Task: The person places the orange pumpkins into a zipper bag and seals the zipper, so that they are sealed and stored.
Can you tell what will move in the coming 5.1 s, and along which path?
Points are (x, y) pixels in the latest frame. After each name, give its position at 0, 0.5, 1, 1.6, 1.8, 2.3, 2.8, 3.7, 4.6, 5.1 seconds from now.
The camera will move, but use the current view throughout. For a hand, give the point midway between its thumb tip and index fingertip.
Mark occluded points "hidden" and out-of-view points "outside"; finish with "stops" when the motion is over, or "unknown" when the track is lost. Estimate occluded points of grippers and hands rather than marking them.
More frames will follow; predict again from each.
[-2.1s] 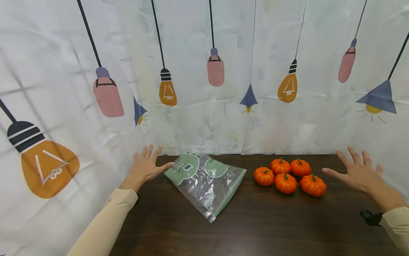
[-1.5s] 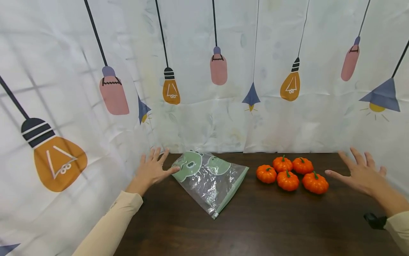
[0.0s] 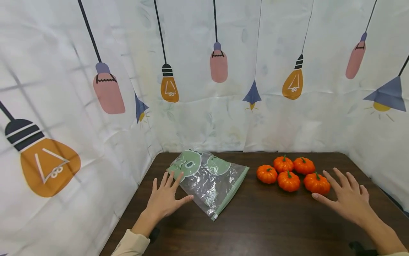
clear zipper bag with green cartoon print: (211, 181) (211, 181) (211, 181) (211, 181) (211, 181) (211, 181) (210, 179) (210, 178) (211, 172) (215, 170)
small orange pumpkin: (289, 182) (289, 182) (289, 182) (289, 182) (289, 182) (289, 182) (286, 180) (286, 180) (285, 166) (280, 166)
right hand: (316, 183) (297, 179) (287, 173) (283, 174) (281, 177) (281, 180) (281, 180) (281, 180) (281, 164) (276, 163)

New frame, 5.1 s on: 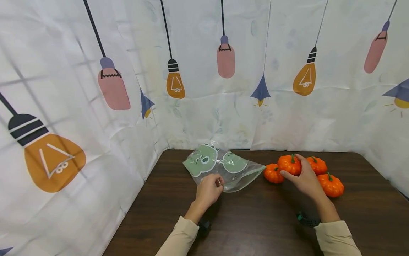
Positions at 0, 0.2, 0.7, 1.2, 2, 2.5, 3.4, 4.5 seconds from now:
small orange pumpkin: (289, 166) (289, 166) (282, 167) (269, 172) (257, 181) (255, 184) (254, 186) (256, 179)
left hand: (216, 188) (220, 187) (221, 188) (222, 189) (223, 187) (224, 184) (226, 184) (224, 188)
right hand: (286, 163) (285, 163) (278, 164) (265, 172) (251, 181) (249, 185) (249, 185) (251, 177)

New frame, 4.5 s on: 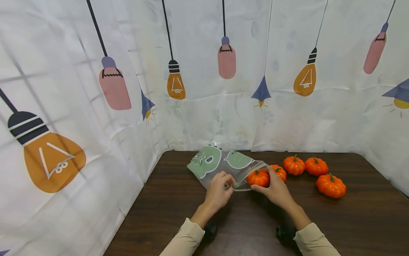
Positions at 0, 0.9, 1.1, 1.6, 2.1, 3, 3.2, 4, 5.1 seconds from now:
small orange pumpkin: (258, 180) (251, 183) (250, 184) (249, 180) (243, 178) stops
right hand: (253, 178) (246, 183) (246, 183) (251, 183) (248, 184) (275, 170) (279, 169) (274, 175) (273, 177)

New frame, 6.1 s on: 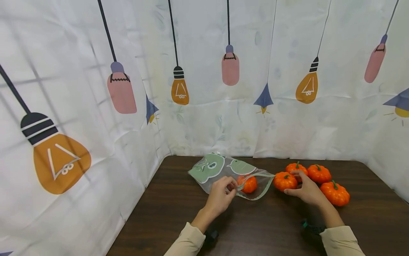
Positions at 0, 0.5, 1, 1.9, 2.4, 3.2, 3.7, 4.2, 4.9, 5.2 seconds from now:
small orange pumpkin: (285, 182) (291, 178) (292, 174) (279, 179) (269, 188) (263, 192) (261, 191) (256, 188) (253, 188) (250, 188)
right hand: (284, 184) (290, 179) (292, 175) (279, 181) (268, 189) (261, 193) (259, 193) (256, 189) (256, 191) (252, 191)

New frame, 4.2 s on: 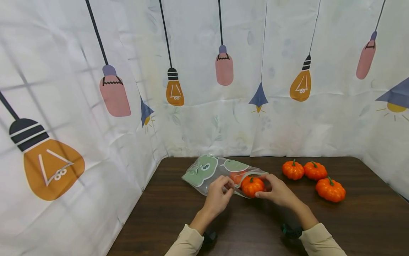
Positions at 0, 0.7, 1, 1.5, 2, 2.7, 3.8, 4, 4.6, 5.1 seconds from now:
small orange pumpkin: (252, 187) (249, 188) (246, 188) (242, 186) stops
right hand: (252, 189) (252, 190) (249, 190) (245, 193) (241, 195) (251, 190) (291, 169) (300, 168) (322, 175) (329, 179)

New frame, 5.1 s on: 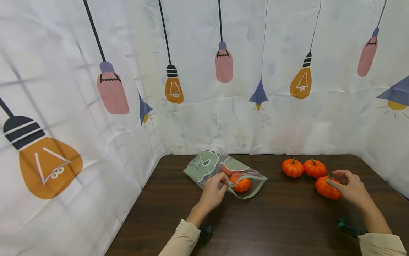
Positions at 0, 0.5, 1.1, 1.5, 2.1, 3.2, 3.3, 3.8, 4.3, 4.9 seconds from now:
small orange pumpkin: (328, 188) (328, 188) (331, 188) (331, 188) (332, 188) (325, 181) (324, 180) (315, 178) (300, 181) (283, 185)
right hand: (329, 177) (331, 182) (330, 185) (329, 188) (329, 187) (324, 179) (323, 179) (313, 177) (298, 180) (280, 185)

